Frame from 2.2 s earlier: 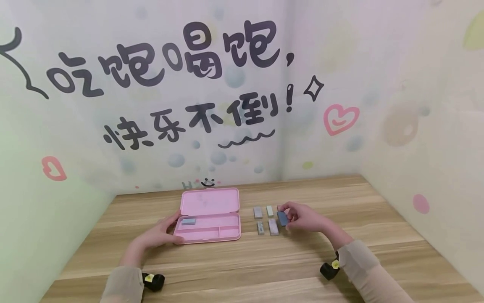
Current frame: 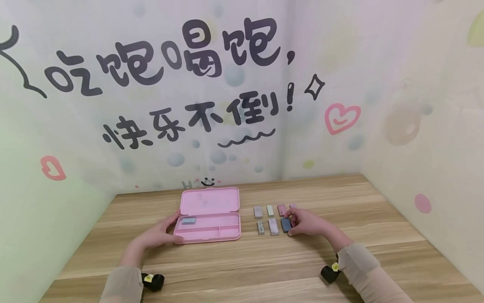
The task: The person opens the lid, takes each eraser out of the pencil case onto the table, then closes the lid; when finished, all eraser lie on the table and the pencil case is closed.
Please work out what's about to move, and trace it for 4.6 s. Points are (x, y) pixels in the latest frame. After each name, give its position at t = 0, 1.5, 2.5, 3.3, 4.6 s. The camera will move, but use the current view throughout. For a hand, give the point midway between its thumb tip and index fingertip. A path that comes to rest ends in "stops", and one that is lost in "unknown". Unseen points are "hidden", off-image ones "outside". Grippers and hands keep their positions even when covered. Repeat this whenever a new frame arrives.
right hand: (286, 226) (271, 216) (197, 216) (189, 222) (190, 219)

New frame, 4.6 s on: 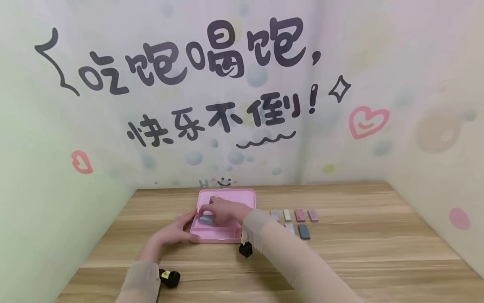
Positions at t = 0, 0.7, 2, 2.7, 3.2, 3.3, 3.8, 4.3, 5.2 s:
light blue eraser: (206, 220) (213, 215) (265, 209) (299, 218) (311, 225) (314, 225) (318, 228) stops
right hand: (207, 219) (214, 214) (263, 211) (297, 219) (311, 226) (312, 226) (317, 228) stops

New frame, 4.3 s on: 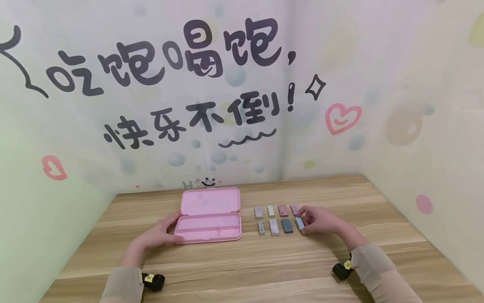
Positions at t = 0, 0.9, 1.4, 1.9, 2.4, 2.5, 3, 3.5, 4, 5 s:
pink pencil case: (209, 216) (209, 216) (209, 216) (209, 216) (209, 216) (209, 216) (209, 216) (209, 216) (209, 216) (207, 226)
right hand: (299, 224) (299, 225) (299, 225) (293, 219) (258, 201) (252, 198) (239, 192) (236, 191) (235, 190) (232, 213)

